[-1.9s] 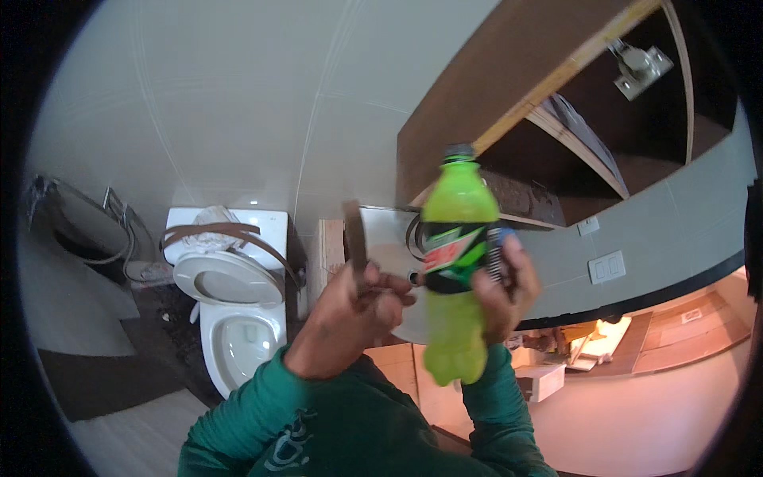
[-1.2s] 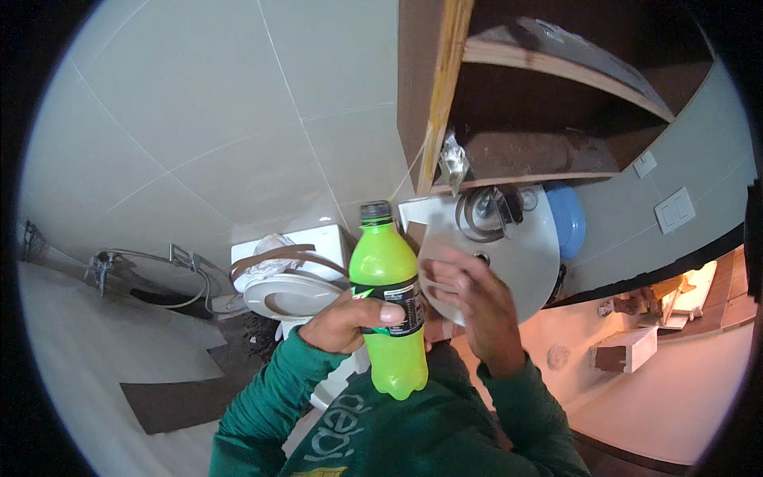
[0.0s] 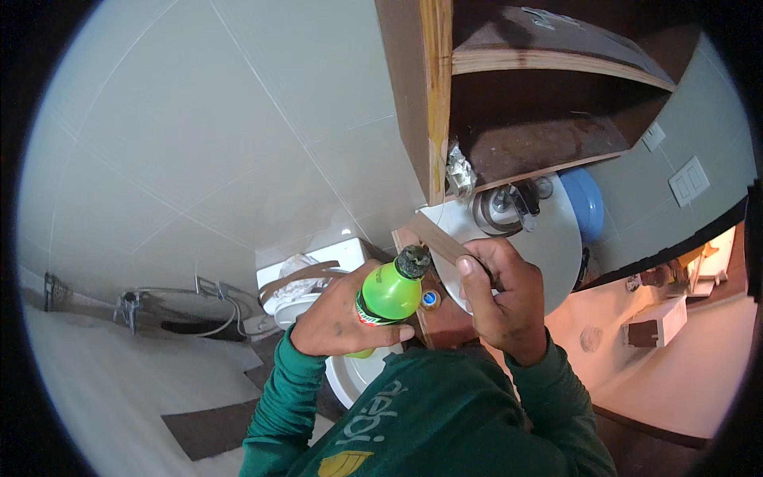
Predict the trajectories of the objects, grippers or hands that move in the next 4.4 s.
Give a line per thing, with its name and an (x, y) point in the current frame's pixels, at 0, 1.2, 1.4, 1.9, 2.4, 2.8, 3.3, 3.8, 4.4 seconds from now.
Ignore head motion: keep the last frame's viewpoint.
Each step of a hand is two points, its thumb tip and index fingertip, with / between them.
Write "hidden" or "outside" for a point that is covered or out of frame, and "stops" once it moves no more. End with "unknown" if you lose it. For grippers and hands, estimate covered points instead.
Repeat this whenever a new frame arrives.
green Mountain Dew bottle: (386, 296) (358, 342) (372, 328) hidden hidden hidden hidden hidden hidden
short brown edge-banding strip: (441, 241) (448, 217) (448, 183) hidden hidden hidden hidden hidden hidden
left hand: (408, 338)/(400, 287) (382, 357)/(367, 327) (390, 349)/(382, 309) (393, 343)/(382, 301) (401, 339)/(389, 305) (400, 338)/(388, 304) (401, 329)/(389, 297) (397, 331)/(381, 302) (396, 332)/(383, 304)
right hand: (466, 262)/(466, 251) (455, 243)/(454, 236) (491, 227)/(504, 198) unknown

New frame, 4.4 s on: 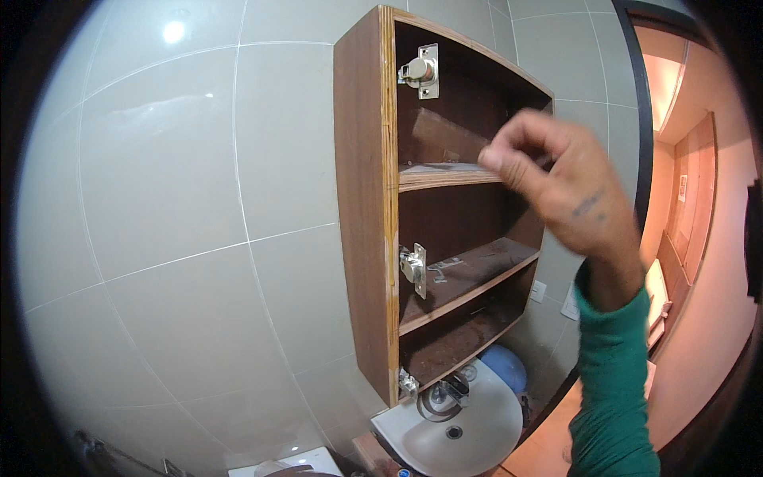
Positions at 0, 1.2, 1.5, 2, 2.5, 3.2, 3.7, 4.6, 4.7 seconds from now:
short brown edge-banding strip: (453, 137) (414, 136) (411, 153) (408, 152) (434, 174) (414, 40) (412, 23) (411, 44) (413, 39)
right hand: (487, 157)/(496, 162) (429, 146)/(421, 142) (426, 169)/(420, 160) (423, 162)/(415, 155) (456, 190)/(447, 178) outside/(438, 6) outside (425, 14)/(419, 20) (427, 10)/(420, 15)

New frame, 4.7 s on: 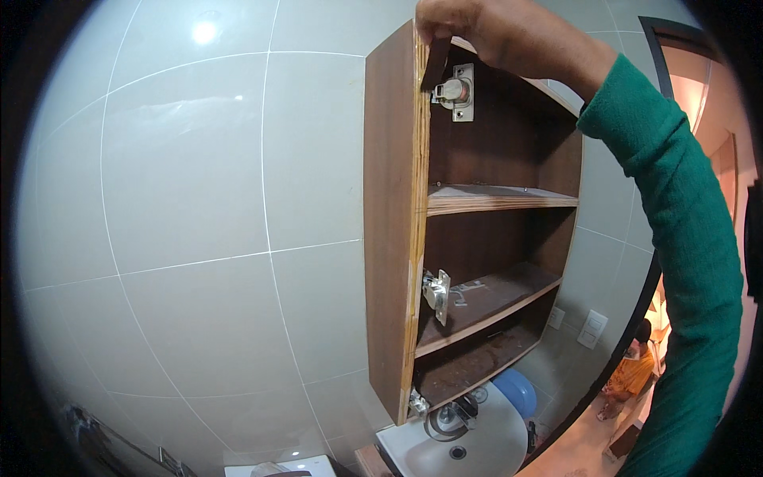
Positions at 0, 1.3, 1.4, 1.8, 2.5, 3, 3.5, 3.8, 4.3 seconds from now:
short brown edge-banding strip: (436, 62) (442, 14) (443, 12) (450, 28) (497, 33) (429, 47) (432, 18) (435, 15) (463, 30)
right hand: (451, 31)/(444, 37) outside outside (472, 12)/(468, 20) (515, 27)/(518, 36) (435, 22)/(445, 22) outside outside (481, 15)/(487, 20)

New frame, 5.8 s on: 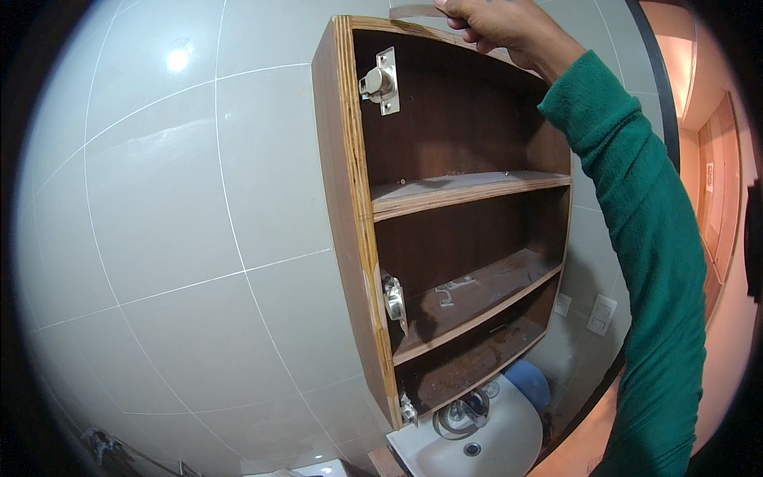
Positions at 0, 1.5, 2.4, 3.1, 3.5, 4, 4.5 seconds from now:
short brown edge-banding strip: (418, 11) (411, 18) (478, 28) (443, 31) (463, 40) (433, 37) (460, 23)
right hand: (439, 3)/(457, 27) (436, 12)/(447, 32) (499, 30)/(504, 47) (460, 24)/(467, 39) (481, 32)/(490, 49) (455, 32)/(463, 48) (476, 22)/(483, 39)

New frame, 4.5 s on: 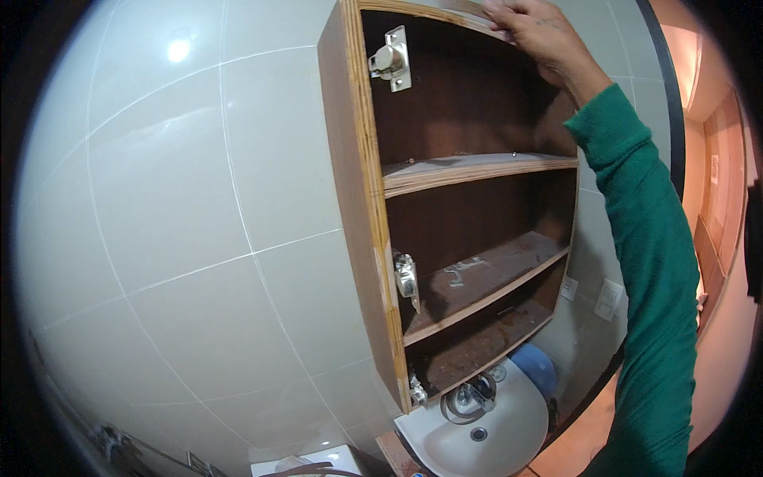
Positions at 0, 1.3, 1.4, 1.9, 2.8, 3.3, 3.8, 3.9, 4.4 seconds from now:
short brown edge-banding strip: (463, 7) (456, 18) (467, 15) (500, 25) (417, 43) (449, 93) (430, 189) (409, 221) (387, 340)
right hand: (478, 7)/(485, 23) (474, 8)/(485, 19) (482, 11)/(493, 23) (503, 20)/(511, 25) (440, 54)/(441, 40) (469, 111)/(467, 94) (448, 216)/(451, 176) (455, 220)/(445, 193) (422, 339)/(400, 325)

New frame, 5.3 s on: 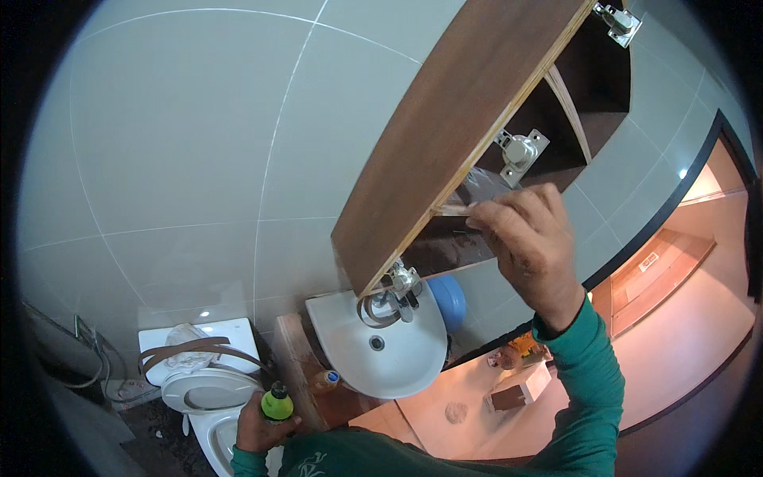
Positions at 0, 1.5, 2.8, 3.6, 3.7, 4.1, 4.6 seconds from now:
short brown edge-banding strip: (454, 211) (468, 176) (452, 183) (452, 222) (462, 215) (432, 217) (420, 240)
right hand: (493, 226)/(481, 215) (481, 203)/(454, 197) (464, 208)/(449, 205) (464, 248)/(461, 247) (475, 242)/(465, 240) (449, 238)/(436, 240) (432, 262)/(423, 264)

